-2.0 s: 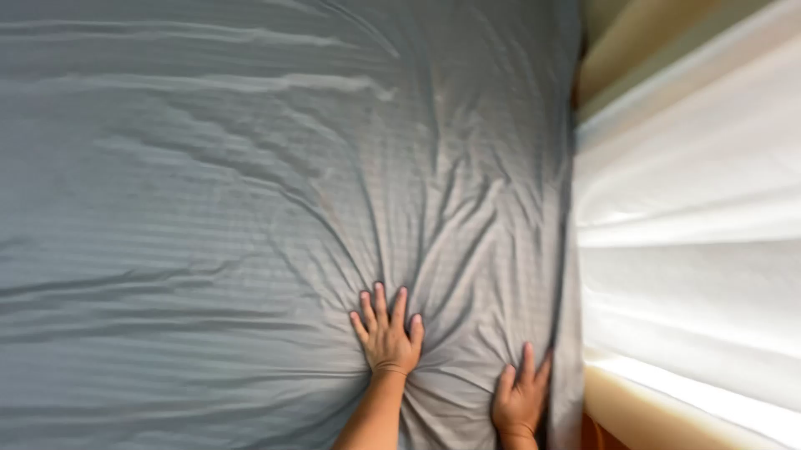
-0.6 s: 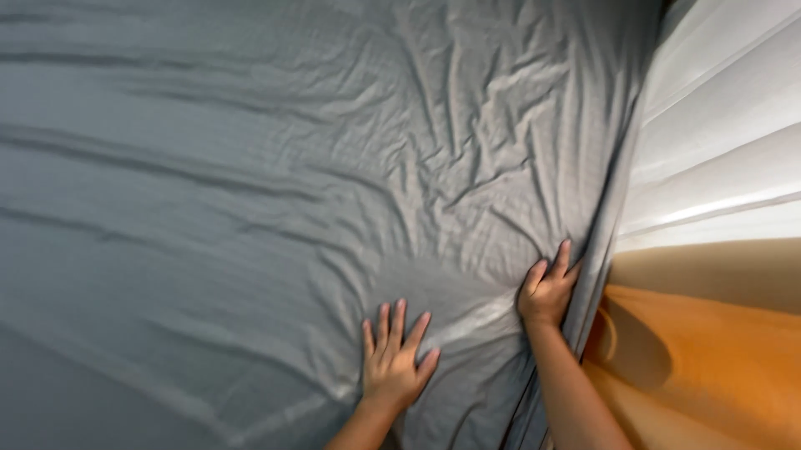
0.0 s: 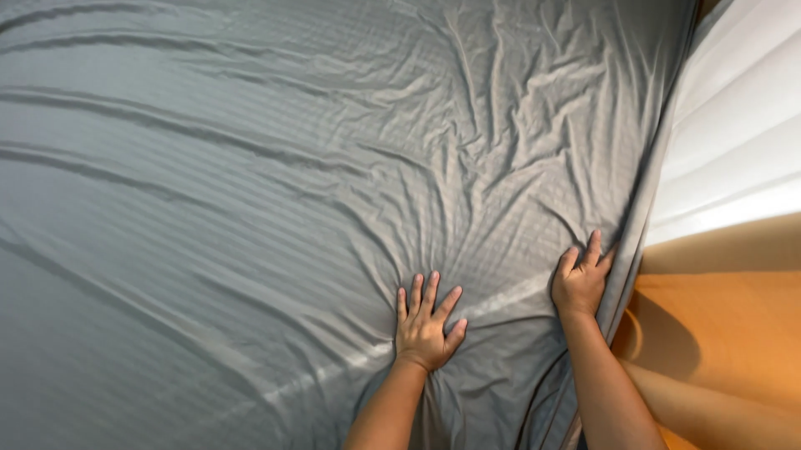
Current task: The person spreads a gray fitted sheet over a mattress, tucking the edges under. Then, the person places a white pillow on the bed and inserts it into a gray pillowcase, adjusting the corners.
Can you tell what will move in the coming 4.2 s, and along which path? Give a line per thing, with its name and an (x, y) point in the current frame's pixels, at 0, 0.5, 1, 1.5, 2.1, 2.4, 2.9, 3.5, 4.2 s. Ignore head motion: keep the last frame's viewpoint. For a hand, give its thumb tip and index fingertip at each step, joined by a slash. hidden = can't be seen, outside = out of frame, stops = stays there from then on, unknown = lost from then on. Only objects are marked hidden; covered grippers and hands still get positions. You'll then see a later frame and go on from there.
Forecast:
gray fitted sheet: (288, 81) (264, 103) (272, 66) (279, 140) (318, 165) (299, 174) (324, 131) (299, 123) (338, 111)
left hand: (464, 325)/(459, 291) (579, 320)/(555, 275) (608, 313)/(580, 273) (657, 369)/(643, 343) outside/(735, 441) outside/(757, 447) (722, 435)/(724, 418) (688, 401)/(694, 391) (739, 392)/(713, 358)
right hand: (570, 251)/(598, 233) (603, 249)/(616, 216) (635, 260)/(655, 224) (680, 305)/(689, 270) (702, 357)/(709, 317) (705, 365)/(716, 327) (739, 364)/(720, 355) (707, 420)/(695, 406) (765, 408)/(765, 406)

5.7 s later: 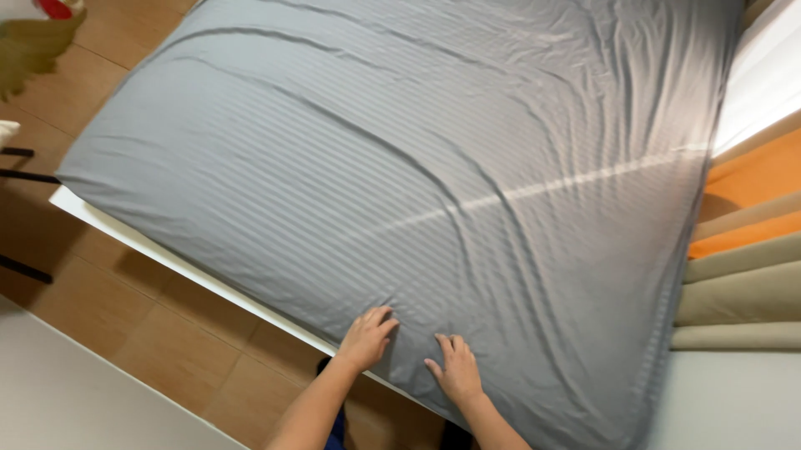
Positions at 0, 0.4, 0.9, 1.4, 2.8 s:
gray fitted sheet: (482, 63) (470, 55) (445, 48) (429, 50) (374, 31)
left hand: (386, 340)/(395, 323) (378, 335)/(380, 335) (302, 316)/(316, 301) (277, 310)/(281, 311) (160, 229)/(167, 230)
right hand: (426, 364)/(436, 336) (433, 344)/(433, 345) (367, 354)/(374, 339) (327, 341)/(327, 339) (233, 267)/(234, 268)

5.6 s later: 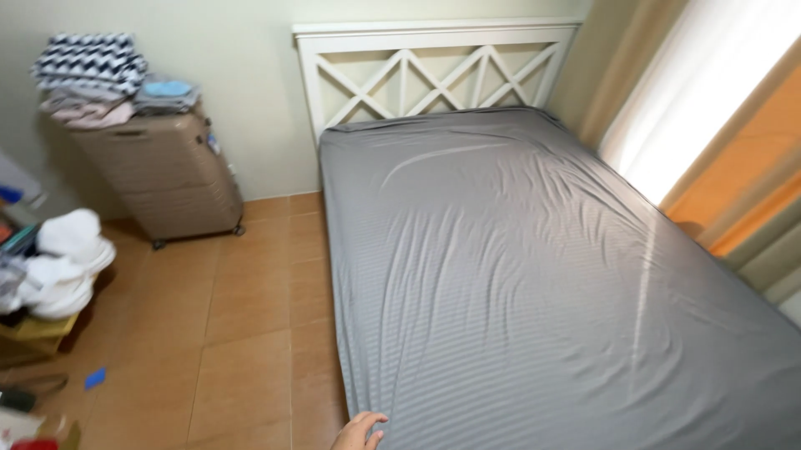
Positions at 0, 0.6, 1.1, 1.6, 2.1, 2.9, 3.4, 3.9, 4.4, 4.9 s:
gray fitted sheet: (513, 244) (513, 244) (513, 244) (513, 244) (513, 244) (513, 244) (513, 244) (452, 125) (455, 124) (443, 114)
left hand: (381, 434)/(385, 419) (397, 374)/(409, 370) (391, 332)/(400, 325) (352, 243)/(364, 228) (340, 158)/(353, 147) (342, 87)/(351, 87) (353, 104)/(360, 106) (364, 127)/(367, 131) (368, 132)/(369, 136) (365, 115)/(370, 111)

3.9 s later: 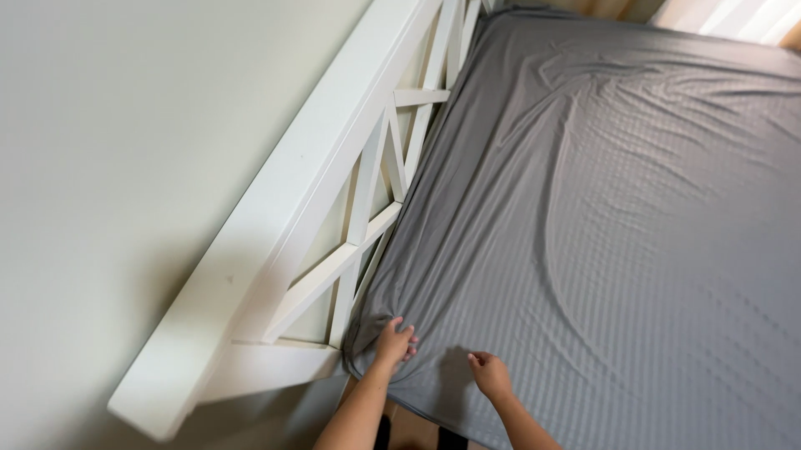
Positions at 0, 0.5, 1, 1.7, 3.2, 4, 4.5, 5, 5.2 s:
gray fitted sheet: (663, 231) (643, 221) (655, 236) (700, 235) (677, 248) (656, 273) (705, 289) (795, 324) outside
left hand: (412, 327)/(403, 318) (391, 312)/(392, 311) (391, 310)/(384, 291) (463, 345)/(466, 342) (417, 362)/(423, 362) (397, 363)/(400, 363) (453, 412)/(455, 409) outside/(551, 446) outside/(555, 445)
right hand: (470, 354)/(473, 354) (458, 320)/(472, 333) (472, 339)/(487, 329) (497, 352)/(501, 348) (506, 386)/(509, 388) (460, 402)/(462, 400) (477, 428)/(479, 425) outside outside

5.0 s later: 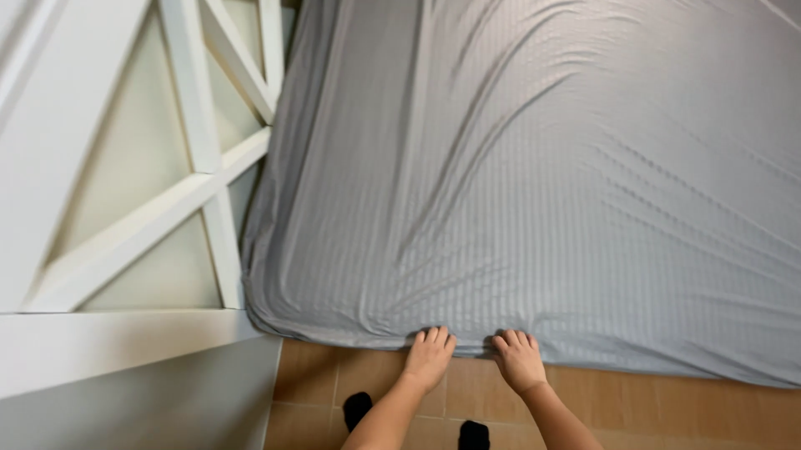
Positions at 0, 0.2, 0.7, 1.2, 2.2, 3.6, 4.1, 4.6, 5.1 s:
gray fitted sheet: (588, 125) (602, 126) (628, 136) (641, 143) (386, 320) stops
left hand: (443, 353)/(450, 338) (459, 342)/(459, 338) (476, 361)/(469, 351) (498, 341)/(501, 340) (469, 425)/(463, 404) outside unknown
right hand: (494, 355)/(492, 341) (508, 350)/(504, 346) (515, 352)/(516, 350) (552, 340)/(547, 333) (533, 414)/(526, 392) outside outside outside outside

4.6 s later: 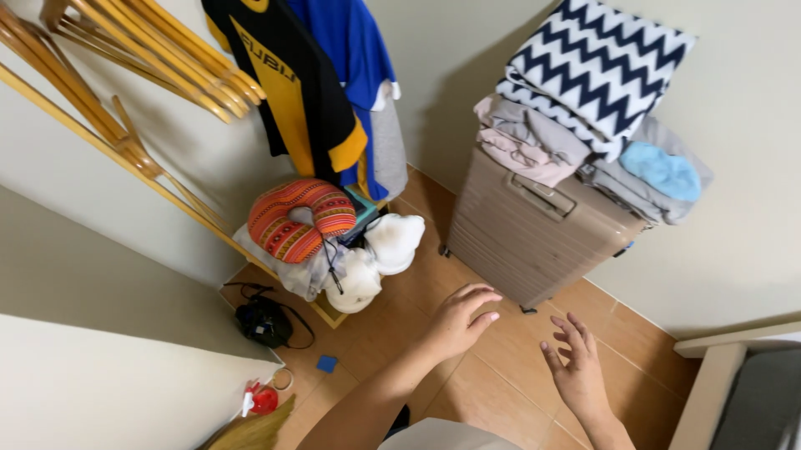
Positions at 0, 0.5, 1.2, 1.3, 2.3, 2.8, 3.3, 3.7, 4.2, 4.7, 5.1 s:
light blue eye mask: (661, 170) (661, 170) (661, 170) (661, 170) (661, 170) (661, 170) (661, 170) (610, 170) (651, 142) (565, 70) (566, 69)
folded gray pillowcase: (651, 188) (651, 188) (651, 188) (651, 188) (651, 188) (651, 188) (651, 188) (651, 188) (651, 188) (593, 189) (658, 143)
left hand: (496, 315)/(497, 297) (430, 312)/(431, 298) (423, 306)/(426, 292) (424, 305)/(426, 291) (502, 294)/(507, 281) (575, 236)/(580, 224) (612, 190)/(615, 180) (614, 189)/(623, 176) (641, 162)/(658, 139) (563, 107)/(569, 84) (632, 179)/(647, 140)
right hand: (542, 346)/(552, 318) (461, 340)/(465, 316) (457, 329)/(463, 307) (457, 328)/(463, 307) (530, 320)/(542, 301) (590, 260)/(602, 245) (616, 220)/(622, 219) (612, 207)/(629, 214) (649, 185)/(650, 169) (611, 217)/(626, 229) (677, 173)/(674, 166)

